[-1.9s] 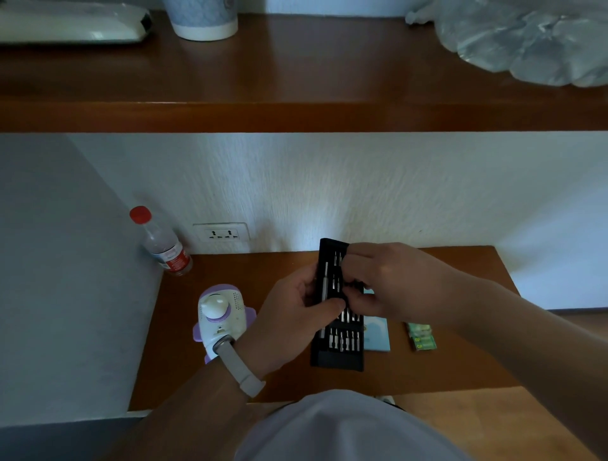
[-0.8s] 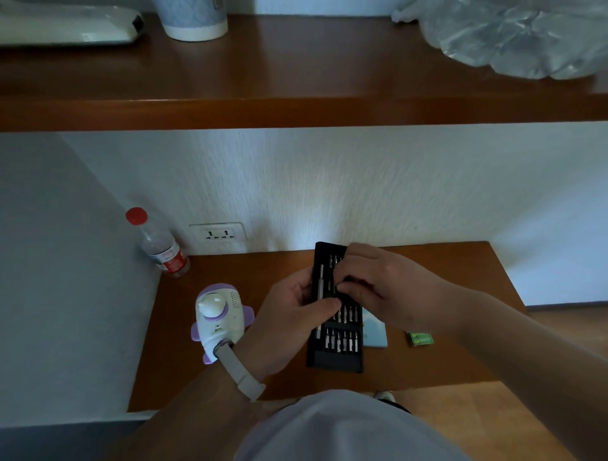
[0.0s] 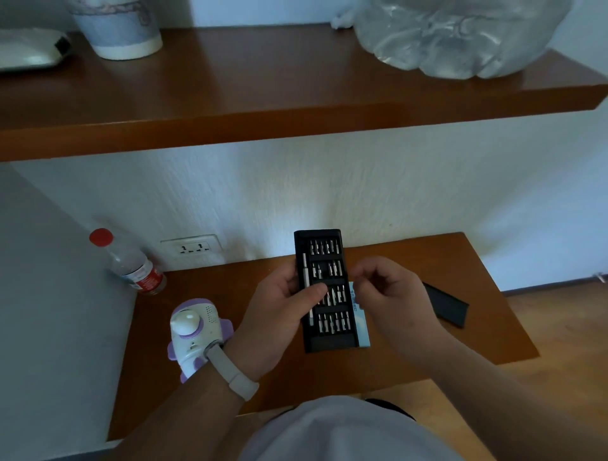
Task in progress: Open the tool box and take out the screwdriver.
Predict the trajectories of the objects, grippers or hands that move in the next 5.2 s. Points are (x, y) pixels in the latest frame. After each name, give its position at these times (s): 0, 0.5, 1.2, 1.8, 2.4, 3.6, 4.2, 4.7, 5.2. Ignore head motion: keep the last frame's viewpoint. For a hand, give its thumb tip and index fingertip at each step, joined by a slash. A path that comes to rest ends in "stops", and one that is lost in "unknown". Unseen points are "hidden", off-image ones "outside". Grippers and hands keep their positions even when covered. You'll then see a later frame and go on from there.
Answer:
black screwdriver bit tray: (325, 291) (374, 269) (378, 291) (395, 275) (397, 270) (410, 265) stops
silver screwdriver handle: (308, 288) (355, 269) (365, 291) (377, 276) (380, 272) (390, 253) (394, 256) (395, 256) (389, 265)
small silver screwdriver bit: (356, 267) (399, 262) hidden hidden hidden hidden hidden hidden hidden
left hand: (321, 288)/(325, 264) (372, 267)/(371, 244) (382, 289)/(373, 269) (408, 280)/(355, 232) (419, 297)/(384, 221) (400, 280)/(383, 253) (408, 276)/(384, 238) (410, 268)/(378, 212) (407, 279)/(377, 227)
right hand: (356, 280)/(348, 280) (400, 265)/(401, 261) (399, 289)/(387, 301) (398, 275)/(381, 277) (403, 268)/(391, 271) (415, 268)/(401, 271) (416, 268)/(402, 269) (415, 267)/(403, 270) (411, 270)/(400, 270)

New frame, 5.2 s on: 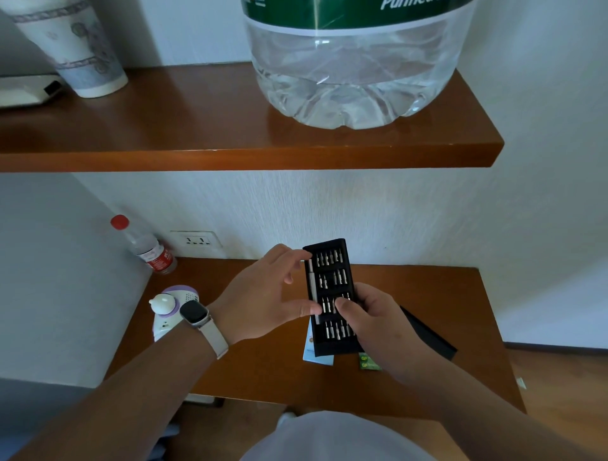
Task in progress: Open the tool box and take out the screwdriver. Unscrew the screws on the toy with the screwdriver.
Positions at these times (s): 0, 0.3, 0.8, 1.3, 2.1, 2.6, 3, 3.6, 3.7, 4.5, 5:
black screwdriver bit tray: (333, 298) (330, 302) (330, 305) (328, 298) (329, 291) (288, 309) (264, 319) (267, 318) (267, 317) (265, 308) (265, 308)
silver screwdriver handle: (313, 290) (311, 298) (312, 305) (311, 305) (301, 296) (264, 309) (248, 320) (254, 319) (255, 319) (287, 311) (309, 323)
left hand: (323, 307)/(317, 251) (321, 311)/(311, 262) (322, 316)/(312, 267) (320, 312)/(314, 272) (304, 286)/(310, 294) (277, 306)/(287, 312) (258, 316)/(264, 326) (263, 318)/(264, 331) (261, 319)/(265, 327) (300, 316)/(303, 318) (314, 316)/(323, 316)
right hand: (336, 299)/(324, 297) (333, 305)/(323, 302) (334, 308)/(321, 307) (333, 299)/(319, 299) (334, 292)/(322, 291) (295, 309)/(285, 309) (294, 328)/(293, 342) (293, 336)/(293, 323) (290, 332)/(292, 322) (309, 306)/(295, 304) (329, 307)/(309, 304)

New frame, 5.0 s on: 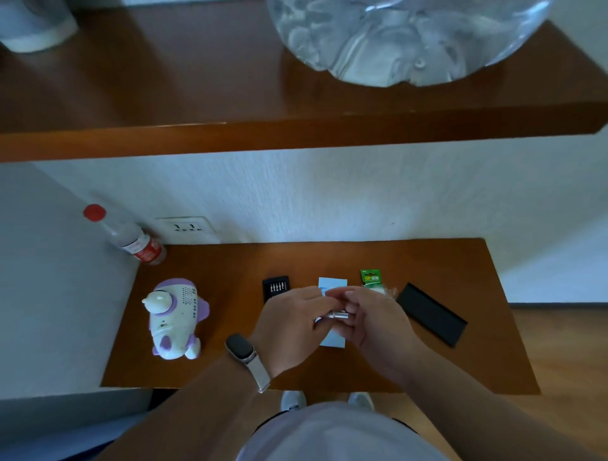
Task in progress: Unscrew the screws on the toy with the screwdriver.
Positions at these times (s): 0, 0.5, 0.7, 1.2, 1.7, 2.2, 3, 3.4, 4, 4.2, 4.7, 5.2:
silver screwdriver handle: (328, 317) (322, 291) (317, 290) (319, 299) (326, 301) (313, 316) (311, 314) (316, 320) (325, 319) (328, 302) (294, 326) (179, 327)
small silver screwdriver bit: hidden hidden (349, 287) (342, 290) (359, 285) (349, 300) (355, 300) (357, 307) (357, 303) (335, 281) (274, 290) (158, 310)
left hand: (334, 310)/(342, 308) (341, 288)/(348, 294) (339, 289)/(348, 291) (343, 294)/(350, 292) (350, 300)/(354, 289) (341, 310)/(342, 315) (330, 310)/(346, 317) (334, 317)/(348, 321) (336, 317)/(353, 317) (328, 304)/(342, 307) (286, 311)/(296, 305) (178, 319)/(187, 319)
right hand: (347, 296)/(325, 295) (357, 292)/(332, 290) (349, 290)/(330, 301) (349, 292)/(342, 302) (362, 288)/(367, 293) (351, 304)/(351, 312) (356, 301)/(358, 311) (357, 307)/(361, 321) (356, 308)/(354, 313) (356, 297)/(353, 290) (299, 335)/(301, 347) (181, 337)/(185, 356)

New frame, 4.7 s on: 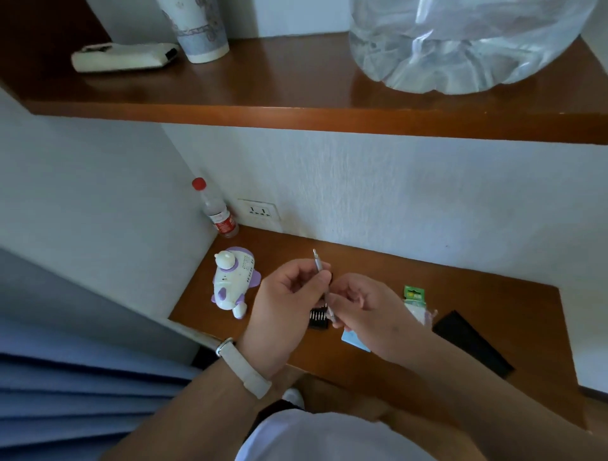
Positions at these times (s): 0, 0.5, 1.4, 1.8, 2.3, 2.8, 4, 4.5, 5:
silver screwdriver handle: (324, 286) (238, 270) (241, 258) (244, 261) (225, 246) (201, 226) (292, 266) (324, 283) (331, 277)
small silver screwdriver bit: (314, 253) (228, 253) (239, 243) (242, 246) (223, 229) (192, 210) (254, 252) (284, 270) (289, 267)
white and purple toy: (235, 278) (235, 278) (233, 278) (234, 279) (216, 263) (184, 220) (224, 235) (242, 249) (244, 248)
left hand: (321, 274)/(329, 270) (239, 264)/(245, 266) (221, 269)/(228, 271) (229, 271)/(240, 272) (205, 261)/(224, 251) (179, 217)/(196, 202) (238, 241)/(212, 203) (264, 261)/(217, 211) (271, 260)/(219, 207)
right hand: (326, 293)/(325, 304) (238, 277)/(238, 292) (240, 264)/(234, 274) (245, 268)/(237, 273) (226, 251)/(217, 262) (205, 230)/(190, 239) (287, 271)/(283, 286) (308, 277)/(323, 299) (315, 274)/(327, 289)

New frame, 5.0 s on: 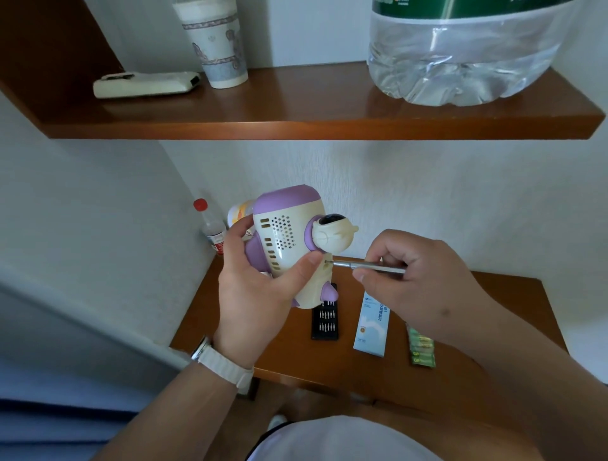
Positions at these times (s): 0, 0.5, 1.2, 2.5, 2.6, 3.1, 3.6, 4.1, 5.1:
silver screwdriver handle: (372, 267) (382, 271) (394, 279) (395, 273) (392, 272) (379, 273) (376, 278) (386, 277) (345, 290)
small silver screwdriver bit: (332, 262) (341, 269) (349, 274) (355, 267) (352, 266) (339, 267) (336, 274) (347, 272) (311, 283)
white and purple toy: (293, 245) (300, 251) (310, 254) (315, 248) (312, 247) (299, 249) (296, 257) (306, 255) (283, 274)
left hand: (318, 256)/(258, 213) (326, 261)/(264, 214) (334, 267)/(277, 218) (338, 257)/(281, 212) (336, 257)/(281, 212) (321, 260)/(268, 215) (317, 265)/(264, 221) (329, 261)/(273, 221) (288, 271)/(258, 249)
right hand: (356, 266)/(371, 278) (363, 268)/(389, 283) (376, 273)/(398, 286) (382, 259)/(416, 294) (379, 263)/(408, 287) (365, 263)/(393, 289) (365, 268)/(398, 297) (378, 260)/(420, 297) (331, 286)/(344, 300)

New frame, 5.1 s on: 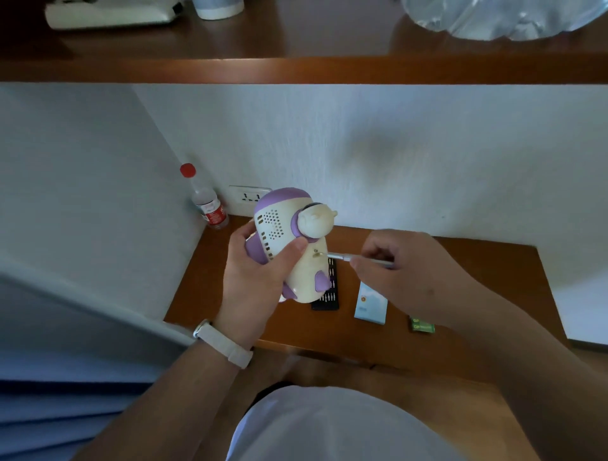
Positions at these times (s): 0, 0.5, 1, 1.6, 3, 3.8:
silver screwdriver handle: (364, 260) (290, 262) (289, 283) (287, 289) (285, 295) (285, 295)
small silver screwdriver bit: (327, 254) (271, 254) (289, 270) (287, 277) hidden hidden
white and purple toy: (293, 244) (229, 242) (211, 255) (206, 262) (223, 231) (223, 233)
left hand: (301, 242)/(263, 218) (232, 232)/(214, 225) (216, 252)/(203, 241) (208, 258)/(196, 247) (235, 231)/(210, 208) (235, 234)/(210, 210)
right hand: (350, 257)/(364, 272) (293, 263)/(290, 270) (286, 287)/(289, 294) (285, 292)/(292, 297) (238, 238)/(232, 238) (239, 240)/(238, 239)

